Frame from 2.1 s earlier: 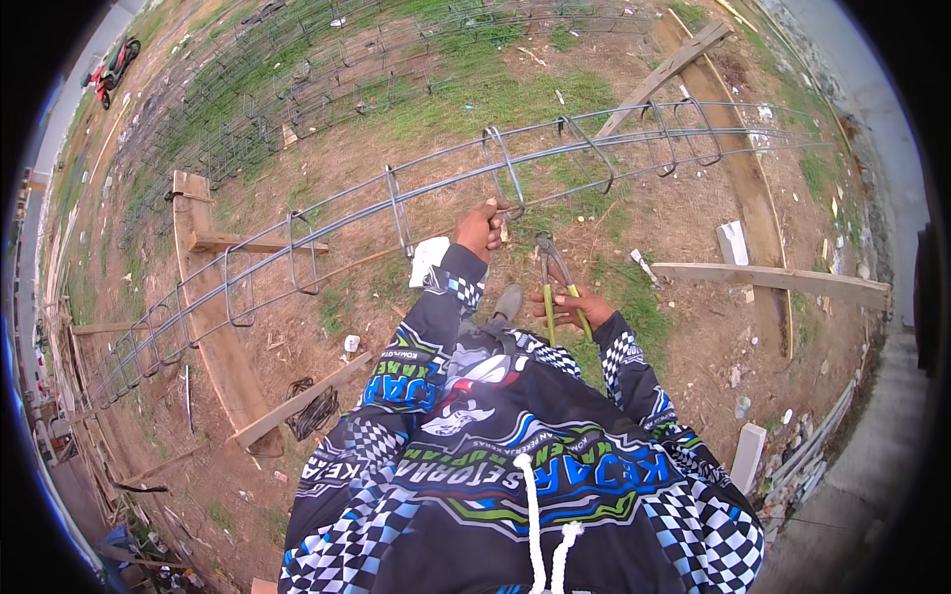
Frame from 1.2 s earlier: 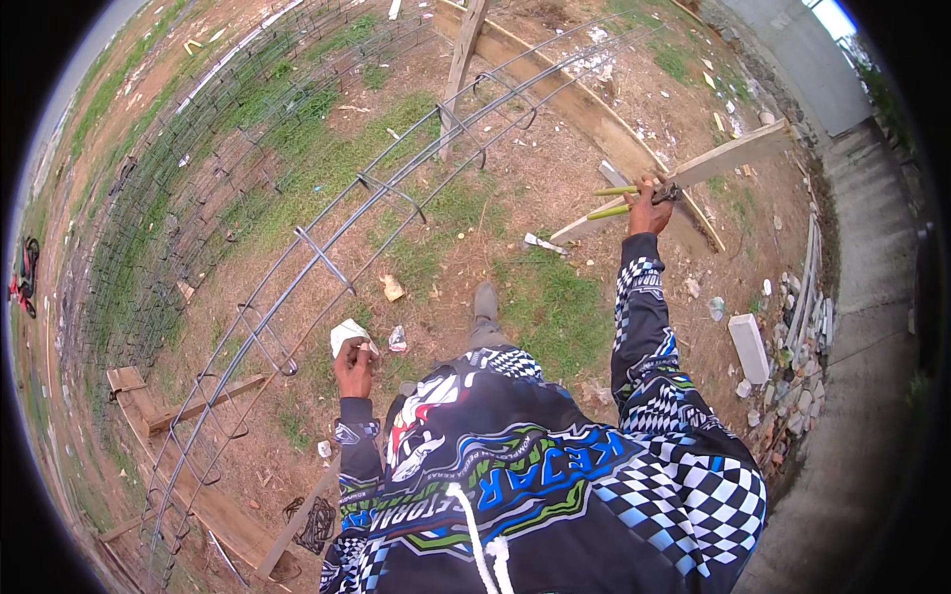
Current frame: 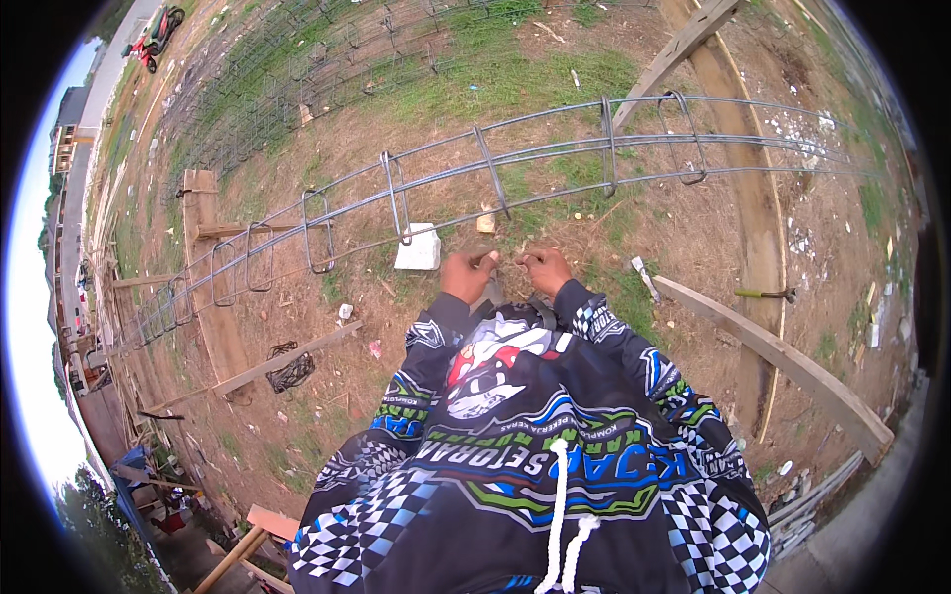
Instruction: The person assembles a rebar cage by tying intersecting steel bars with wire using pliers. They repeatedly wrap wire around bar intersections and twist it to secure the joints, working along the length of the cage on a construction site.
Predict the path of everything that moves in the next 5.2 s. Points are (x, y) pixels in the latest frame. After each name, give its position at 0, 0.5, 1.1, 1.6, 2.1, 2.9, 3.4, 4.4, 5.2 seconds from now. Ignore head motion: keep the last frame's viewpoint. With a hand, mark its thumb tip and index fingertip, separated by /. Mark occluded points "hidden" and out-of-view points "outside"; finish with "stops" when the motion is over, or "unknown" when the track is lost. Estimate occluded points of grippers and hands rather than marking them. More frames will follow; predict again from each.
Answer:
thin tie wire: (508, 260) (501, 239) (508, 220) (509, 223) (515, 216) (518, 218) (518, 221) (536, 208) (533, 233)
left hand: (495, 254)/(491, 254) (478, 203)/(473, 202) (497, 197)/(498, 205) (498, 217)/(500, 205) (511, 189)/(507, 193) (517, 201)/(505, 217) (517, 206)/(508, 212) (523, 208)/(517, 215) (528, 213)/(522, 223)
right hand: (520, 257)/(516, 259) (525, 263)/(528, 262) (518, 243)/(519, 235) (517, 236)/(516, 231) (518, 235)/(517, 230) (520, 238)/(519, 234) (519, 234)/(513, 235) (534, 209)/(570, 197) (535, 252)/(537, 250)

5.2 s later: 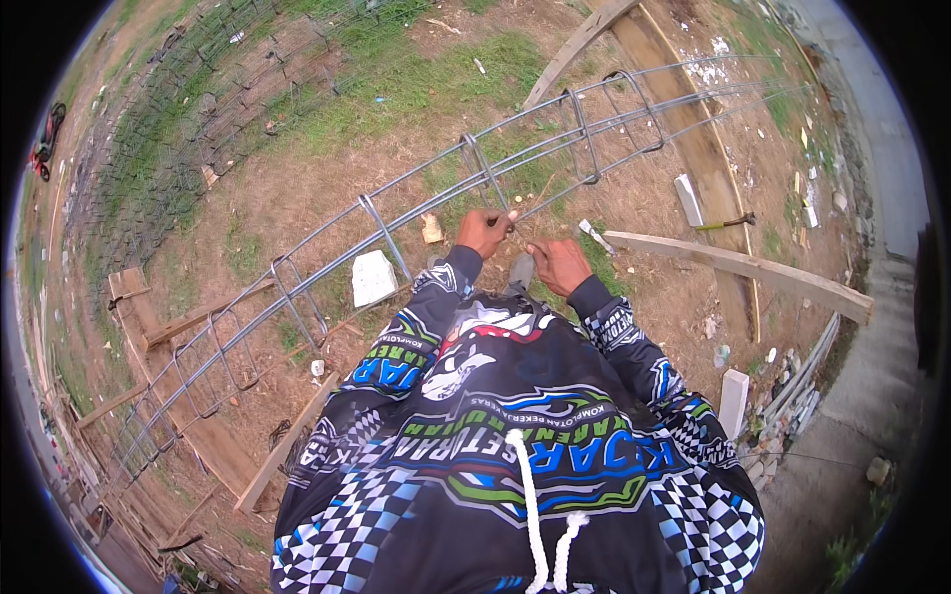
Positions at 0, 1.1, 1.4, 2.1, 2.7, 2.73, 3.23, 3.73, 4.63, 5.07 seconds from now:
pliers with yellow-green handles: (727, 224) (727, 224) (727, 223) (835, 227) (569, 235) (567, 233) (557, 227) (563, 260) (561, 230) (555, 226)
thin tie wire: (522, 230) (529, 224) hidden hidden (518, 211) (517, 210) hidden hidden hidden hidden
left hand: (513, 212)/(505, 223) (505, 214)/(488, 226) (497, 212)/(483, 225) (502, 209)/(485, 219) (514, 203)/(504, 216) (515, 203)/(506, 215) (521, 204)/(515, 213) (522, 204)/(512, 212) (524, 203)/(513, 213) (511, 201)/(498, 214)
right hand: (531, 249)/(531, 246) (576, 235)/(576, 242) (739, 200)/(754, 217) (854, 245)/(852, 232) (576, 251)/(554, 226) (577, 250)/(552, 222) (582, 240)/(561, 213) (551, 265)/(552, 271) (569, 247)/(575, 239) (571, 258)/(582, 225)

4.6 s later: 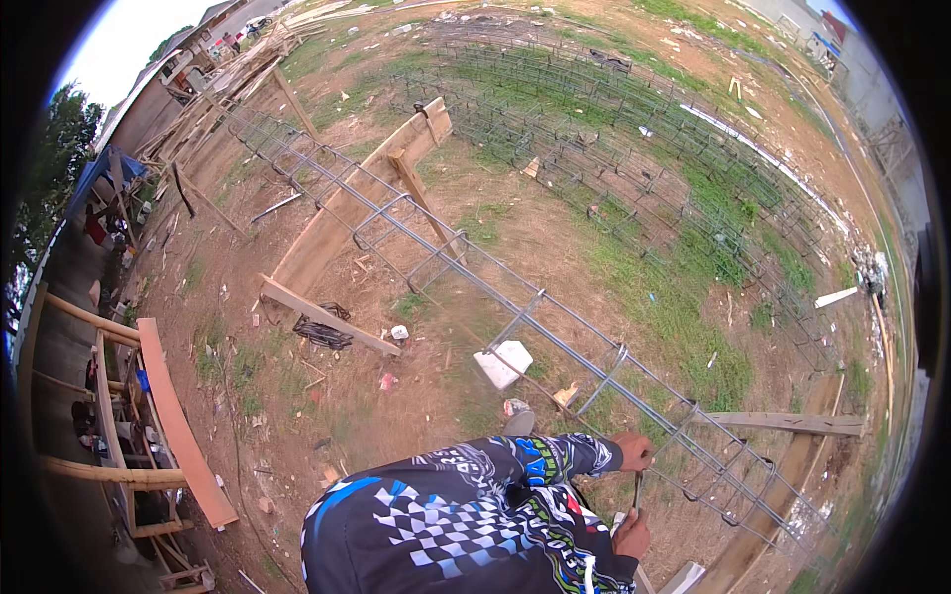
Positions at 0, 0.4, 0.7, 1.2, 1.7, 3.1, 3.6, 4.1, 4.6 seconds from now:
pliers with yellow-green handles: (637, 497) (645, 492) (659, 491) (629, 503) (630, 503) (634, 508) (638, 504) (696, 517) (749, 476)
left hand: (651, 461)/(638, 457) (650, 452)/(633, 447) (650, 451)/(636, 447) (645, 451)/(631, 447) (646, 451)/(632, 448) (655, 426)/(653, 424) (652, 425)/(649, 425) (650, 420)/(649, 417) (651, 420)/(645, 418)
right hand: (629, 510)/(634, 511) (622, 516)/(647, 510) (645, 511)/(666, 498) (608, 515)/(601, 518) (625, 513)/(603, 515) (603, 520)/(609, 500) (610, 514)/(631, 491) (658, 511)/(678, 502) (731, 450)/(727, 447)

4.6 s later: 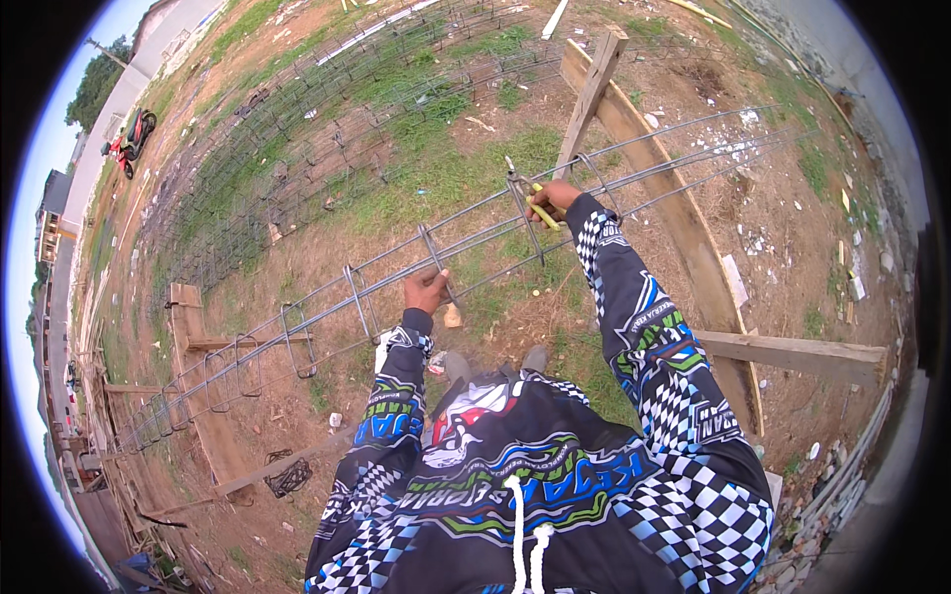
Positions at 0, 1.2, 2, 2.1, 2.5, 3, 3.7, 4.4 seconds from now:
pliers with yellow-green handles: (532, 198) (513, 208) (703, 269) (739, 258) (731, 279) (717, 278) stops
left hand: (445, 271)/(446, 274) (444, 272)/(444, 276) (400, 398)/(407, 402) (410, 398)/(417, 402) (418, 394)/(423, 400) (427, 445)/(430, 450) (427, 501)/(433, 502) (274, 474)/(277, 473)
right hand: (534, 199)/(530, 202) (518, 209)/(503, 204) (693, 261)/(700, 255) (737, 241)/(742, 234) (747, 251)/(753, 268) (619, 195)/(629, 191) (621, 179)/(631, 179) (640, 266)/(643, 272)

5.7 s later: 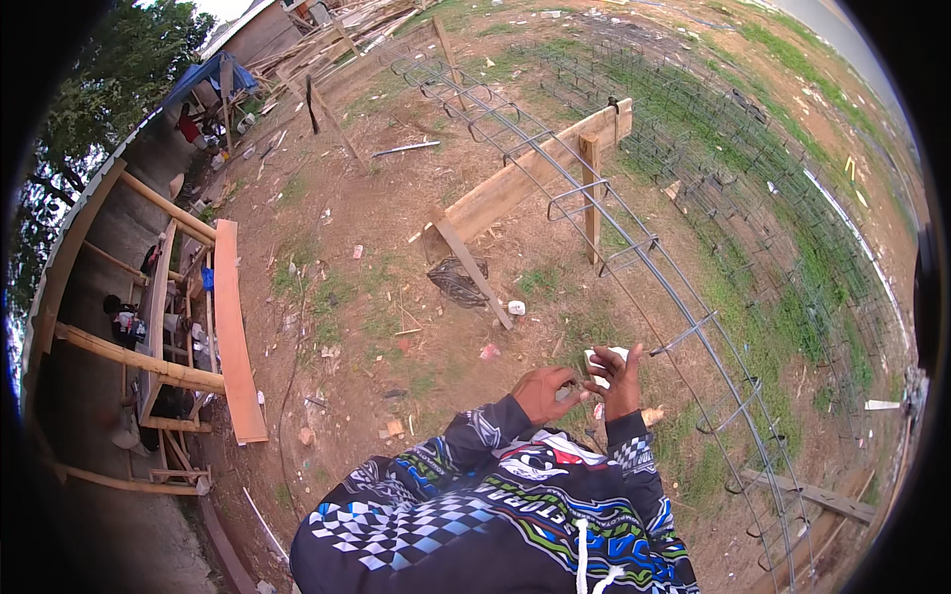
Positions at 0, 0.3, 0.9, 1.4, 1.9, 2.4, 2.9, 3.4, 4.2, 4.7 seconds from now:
thin tie wire: (580, 386) (563, 392) (586, 385) (633, 299) (627, 329) (634, 330) (630, 336) (613, 335) (595, 313) (569, 301)
left hand: (581, 392)/(574, 379) (565, 399)/(563, 403) (583, 433)/(573, 429) (601, 356)/(587, 313) (628, 298)/(633, 293) (631, 306)/(634, 304) (631, 315)/(635, 318) (610, 301)/(620, 307) (500, 233)/(511, 232) (474, 201)/(485, 198)
right hand: (637, 346)/(596, 353) (576, 359)/(545, 372) (605, 320)/(583, 325) (649, 298)/(641, 315) (630, 350)/(628, 351) (640, 352)/(642, 350) (631, 355)/(634, 351) (622, 361)/(625, 355) (695, 373)/(684, 365) (647, 382)/(644, 401)

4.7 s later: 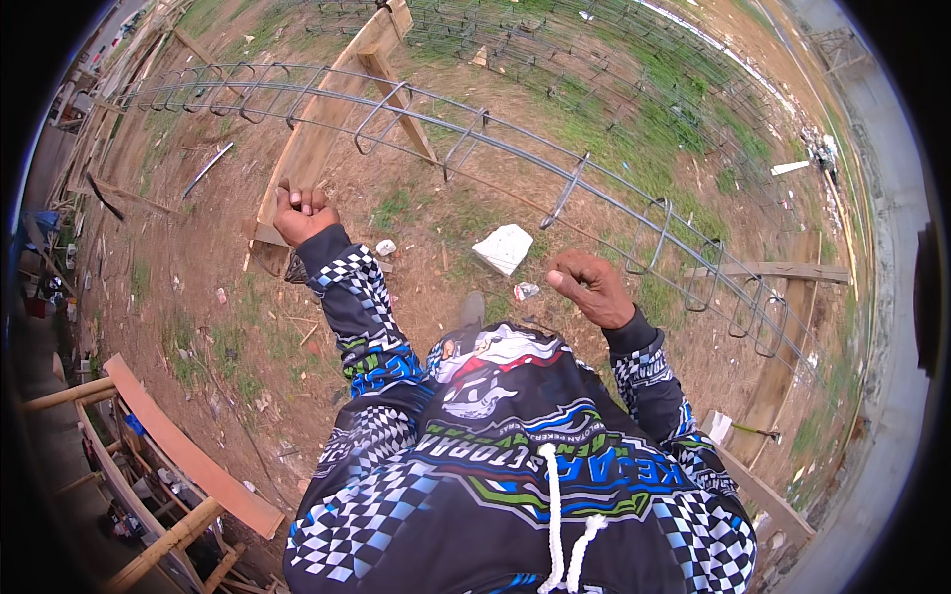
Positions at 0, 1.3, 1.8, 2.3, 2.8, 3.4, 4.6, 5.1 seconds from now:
thin tie wire: (423, 235) (515, 232) (528, 256) (562, 262) (660, 299) (584, 277) (755, 364) (770, 301)
left hand: (274, 191)/(282, 180) (426, 74)/(444, 73) (403, 107)/(416, 100) (553, 219)/(561, 218) (659, 276)/(655, 278) (587, 247)/(580, 255) (764, 344)/(756, 345) (770, 292)/(764, 287)
right hand: (555, 273)/(563, 292) (560, 355)/(568, 363) (599, 354)/(584, 371) (574, 291)/(571, 278) (661, 319)/(650, 319) (595, 297)/(582, 303) (757, 378)/(753, 377) (771, 325)/(769, 327)

